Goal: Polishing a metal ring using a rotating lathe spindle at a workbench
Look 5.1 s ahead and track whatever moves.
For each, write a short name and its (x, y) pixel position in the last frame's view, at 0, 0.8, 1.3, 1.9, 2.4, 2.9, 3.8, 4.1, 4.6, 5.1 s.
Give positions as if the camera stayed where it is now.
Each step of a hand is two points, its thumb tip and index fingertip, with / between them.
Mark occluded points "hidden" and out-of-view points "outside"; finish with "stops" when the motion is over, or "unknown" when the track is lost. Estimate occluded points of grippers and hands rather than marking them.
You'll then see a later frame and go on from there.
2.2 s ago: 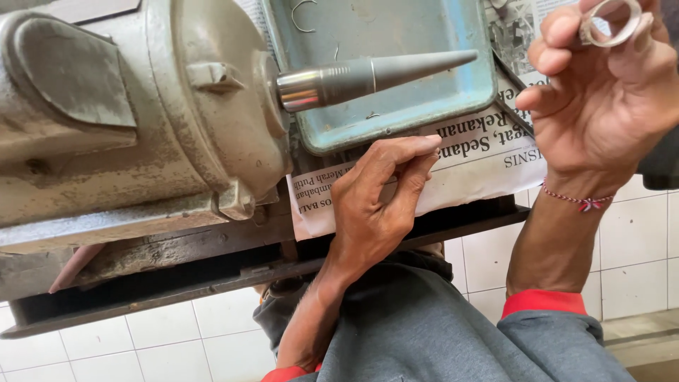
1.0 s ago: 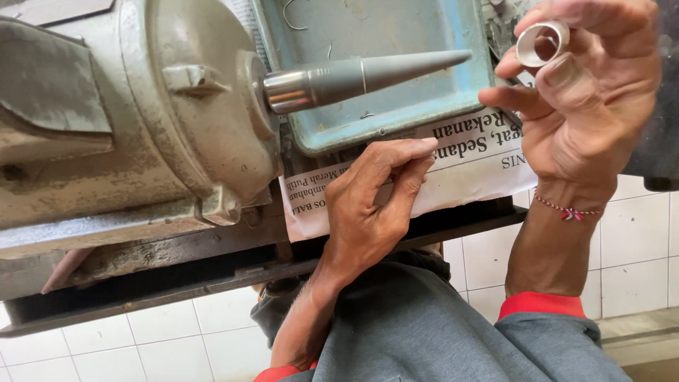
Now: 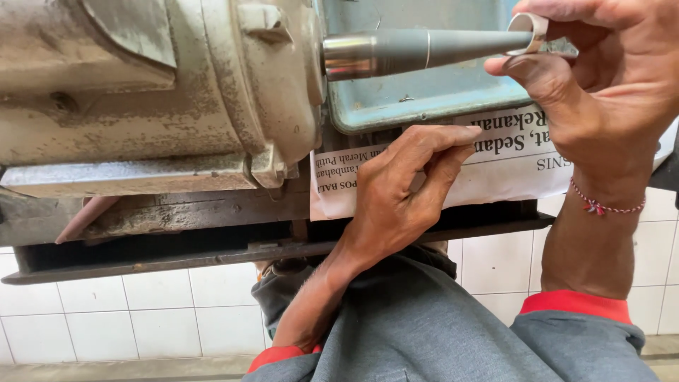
wide silver ring: (528, 34) (494, 45) (493, 43) (496, 40) (499, 39) (502, 35) (500, 37) (498, 38) (494, 36) (491, 34)
left hand: (466, 152)/(478, 135) (469, 154)/(479, 138) (470, 153)/(480, 138) (469, 148)/(474, 124) (478, 113)/(472, 75) (485, 111)/(463, 63) (484, 95)/(471, 53) (481, 94)/(472, 60) (471, 95)/(466, 51) (468, 89)/(466, 43)
right hand: (505, 46)/(535, 19) (475, 56)/(510, 22) (473, 52)/(503, 18) (479, 54)/(506, 18) (491, 53)/(517, 10) (494, 49)/(515, 13) (497, 41)/(504, 17) (496, 42)/(502, 17) (500, 43)/(496, 16) (494, 39)/(496, 11)

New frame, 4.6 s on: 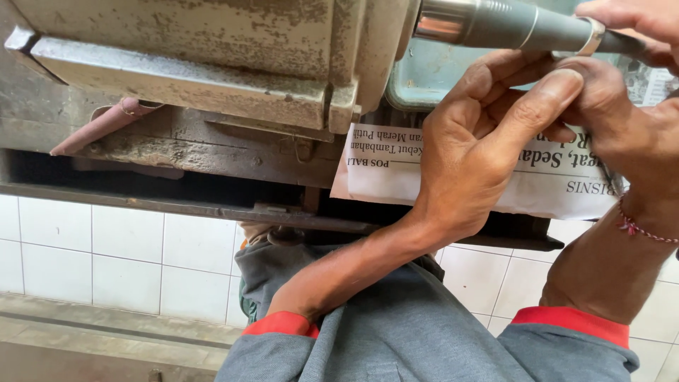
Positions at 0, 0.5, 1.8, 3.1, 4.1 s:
wide silver ring: (589, 37) (586, 34) (580, 34) (602, 35) (646, 103)
left hand: (561, 88)/(556, 46) (557, 82)/(557, 37) (557, 83)/(555, 50) (580, 86)/(570, 54) (592, 125)/(605, 72)
right hand: (583, 49)/(587, 20) (580, 43)/(593, 13) (575, 46)/(573, 21) (599, 52)/(592, 43) (630, 93)/(669, 89)

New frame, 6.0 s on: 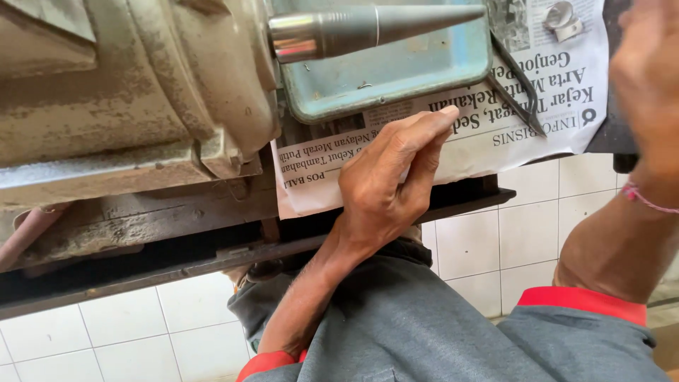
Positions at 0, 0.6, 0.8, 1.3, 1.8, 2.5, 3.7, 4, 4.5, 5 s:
wide silver ring: (558, 16) (556, 9) (573, 36) (596, 61) (579, 39) (580, 17) (500, 14) (482, 12) (456, 19) (451, 19)
right hand: (638, 4)/(649, 40) (557, 22)/outside (580, 49)/(598, 14) (595, 80)/(598, 20) (612, 40)/(570, 13) (603, 31)/(561, 20) (480, 28)/outside (466, 23)/outside (437, 30)/outside (428, 32)/outside

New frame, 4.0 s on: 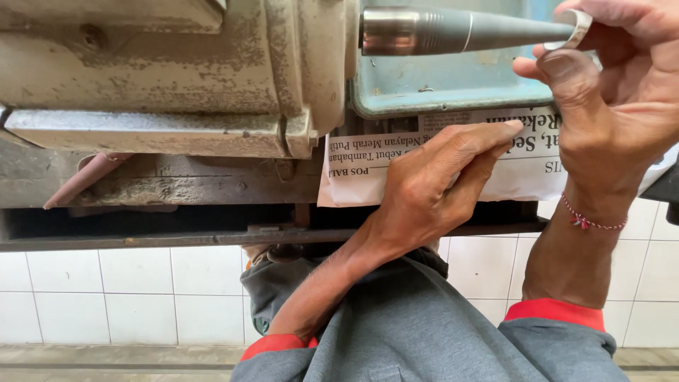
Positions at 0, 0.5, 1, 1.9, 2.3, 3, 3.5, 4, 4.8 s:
wide silver ring: (571, 30) (542, 33) (536, 33) (528, 31) stops
right hand: (551, 39)/(590, 16) (519, 42)/(561, 15) (508, 42)/(553, 14) (499, 40)/(540, 11) (497, 42)/(540, 10) (500, 41)/(541, 11) stops

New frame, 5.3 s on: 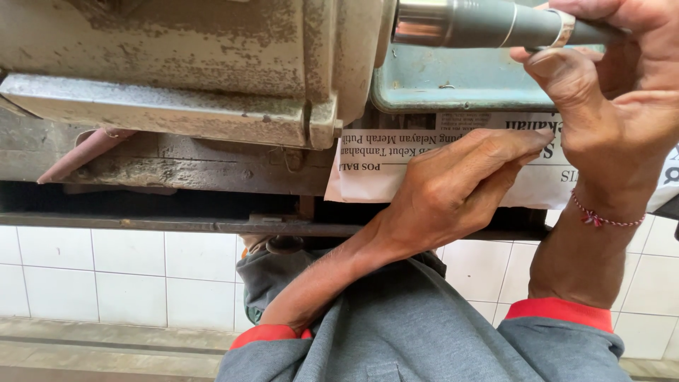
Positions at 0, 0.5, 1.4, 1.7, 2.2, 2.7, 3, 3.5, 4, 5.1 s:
left hand: (517, 158)/(545, 143) (518, 156)/(543, 144) (519, 157)/(544, 141) (517, 156)/(542, 144) (520, 161)/(543, 143) (518, 151)/(532, 121) (519, 146)/(500, 77) (527, 140)/(524, 85) (531, 139)/(525, 78) (521, 137)/(510, 71)
right hand: (538, 42)/(586, 11) (538, 41)/(574, 9) (536, 40)/(575, 3) (537, 41)/(577, 7) (539, 41)/(579, 10) (543, 41)/(580, 13) (536, 43)/(582, 14) (551, 35)/(575, 18) (551, 33)/(573, 15) (545, 30)/(560, 43)

